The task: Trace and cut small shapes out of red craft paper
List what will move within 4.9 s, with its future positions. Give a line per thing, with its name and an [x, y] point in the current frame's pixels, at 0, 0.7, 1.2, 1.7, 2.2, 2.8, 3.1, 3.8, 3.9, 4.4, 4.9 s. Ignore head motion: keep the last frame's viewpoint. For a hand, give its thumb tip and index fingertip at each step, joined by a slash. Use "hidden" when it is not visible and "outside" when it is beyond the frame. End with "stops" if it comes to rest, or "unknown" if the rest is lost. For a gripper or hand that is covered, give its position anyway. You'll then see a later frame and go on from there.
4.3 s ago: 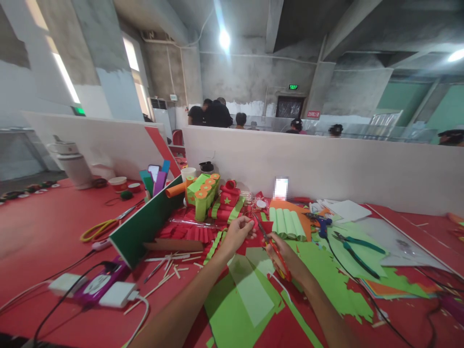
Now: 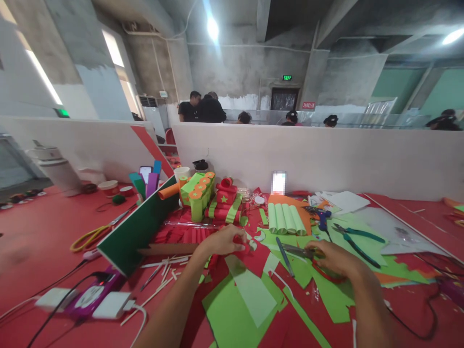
scissors with yellow and red handles: [310, 256] [324, 259] stops
red paper sheet with round holes: [250, 252] [248, 254] [277, 268] [275, 270] [279, 300] [256, 289] stops
small red paper circle: [244, 225] [243, 230] [243, 221] [248, 254] [242, 247] [243, 237] [247, 232] [263, 237] stops
right hand: [322, 264]/[305, 252] [258, 251]/[256, 236] [296, 256]/[288, 245] [295, 258]/[287, 253] [298, 273]/[288, 271] [273, 253]/[269, 252] [270, 241]/[267, 239] [267, 236]/[265, 234] stops

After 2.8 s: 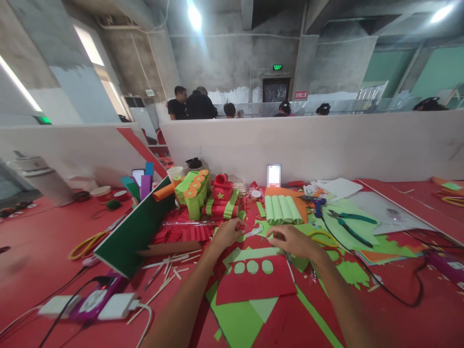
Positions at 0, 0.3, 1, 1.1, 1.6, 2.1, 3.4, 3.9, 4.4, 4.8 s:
small red paper circle: [241, 230] [245, 225] [260, 228] [260, 228] [261, 226] [262, 229] [262, 227] [267, 227] [273, 222] [273, 223]
left hand: [244, 233]/[243, 228] [247, 231]/[244, 228] [263, 234]/[265, 223] [263, 234]/[265, 222] [262, 233]/[264, 219] [261, 229]/[259, 229] [259, 229]/[262, 220] [257, 232]/[267, 232] [251, 224]/[254, 218] [253, 225]/[256, 220]
right hand: [271, 243]/[267, 243] [267, 232]/[264, 231] [263, 227]/[262, 226] [264, 227]/[262, 226] [264, 226]/[264, 225] [263, 228]/[263, 226] [265, 227]/[264, 226] [267, 223]/[264, 225] [274, 221]/[271, 218] [273, 223]/[270, 220]

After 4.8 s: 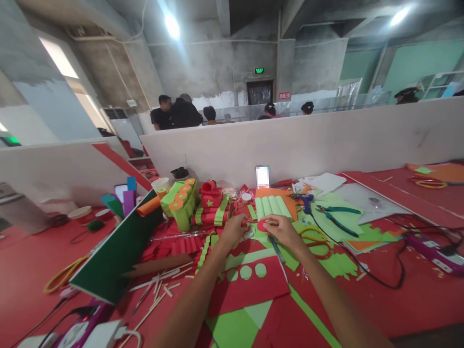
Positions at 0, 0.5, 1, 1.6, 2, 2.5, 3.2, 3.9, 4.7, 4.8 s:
left hand: [244, 230]/[247, 224] [252, 228]/[252, 221] [253, 231]/[258, 223] [253, 235]/[256, 220] [253, 232]/[256, 219] [254, 232]/[256, 219] [253, 230]/[250, 231] [235, 225]/[239, 217] [252, 263]/[251, 261] [251, 257]/[248, 257]

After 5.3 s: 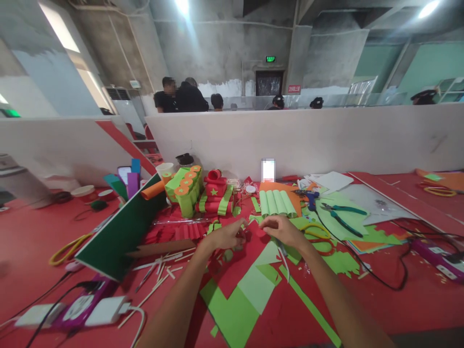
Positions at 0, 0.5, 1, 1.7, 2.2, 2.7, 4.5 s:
small red paper circle: [262, 229] [259, 232] [254, 239] [258, 236] hidden hidden hidden
left hand: [248, 243]/[249, 232] [253, 241]/[252, 231] [240, 227]/[244, 229] [251, 236]/[249, 230] [258, 238]/[256, 236] [256, 250]/[259, 249] [262, 249]/[268, 245]
right hand: [264, 230]/[260, 229] [262, 232]/[257, 225] [263, 240]/[256, 246] [266, 235]/[257, 234] [281, 231]/[270, 230] [278, 232]/[274, 232] [270, 221]/[267, 221]

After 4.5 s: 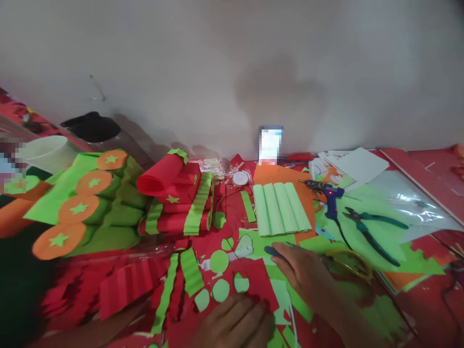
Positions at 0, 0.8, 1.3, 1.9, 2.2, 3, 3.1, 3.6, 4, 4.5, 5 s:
blue-grey pen: [279, 255] [271, 235] [298, 237] [286, 259] [285, 260] [286, 260] stops
left hand: [265, 339]/[273, 319] [260, 341]/[268, 308] [265, 340]/[267, 296] [265, 335]/[270, 291] [267, 330]/[269, 289] [265, 327]/[268, 286] [265, 326]/[268, 286] [269, 331]/[269, 287] [270, 328]/[269, 287] stops
right hand: [276, 259]/[269, 253] [271, 262]/[262, 258] [286, 265]/[286, 265] [277, 273]/[277, 275] [276, 273]/[276, 275] [275, 269]/[275, 270] [275, 269]/[275, 270] [276, 271]/[277, 273] [277, 271]/[279, 273] [278, 271]/[282, 275] [279, 274]/[283, 277]

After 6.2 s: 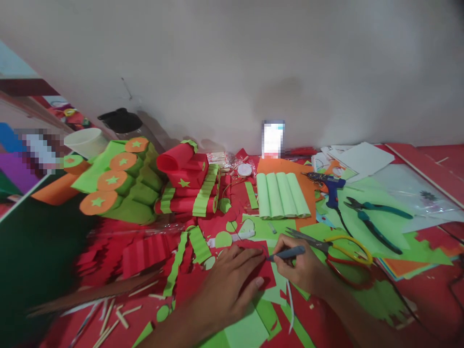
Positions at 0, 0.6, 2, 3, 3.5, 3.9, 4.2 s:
blue-grey pen: [288, 253] [288, 253] [283, 262] [282, 261] [281, 256] [282, 245] [270, 242]
left hand: [260, 283]/[267, 259] [250, 273]/[268, 259] [242, 274]/[267, 260] [250, 289]/[263, 267] [279, 303]/[278, 287] [277, 309]/[277, 289] [278, 305]/[277, 292]
right hand: [278, 258]/[280, 258] [276, 262]/[278, 263] [272, 269]/[267, 267] [274, 260]/[267, 266] [271, 253]/[267, 259] [269, 247]/[258, 241] [262, 252]/[260, 251]

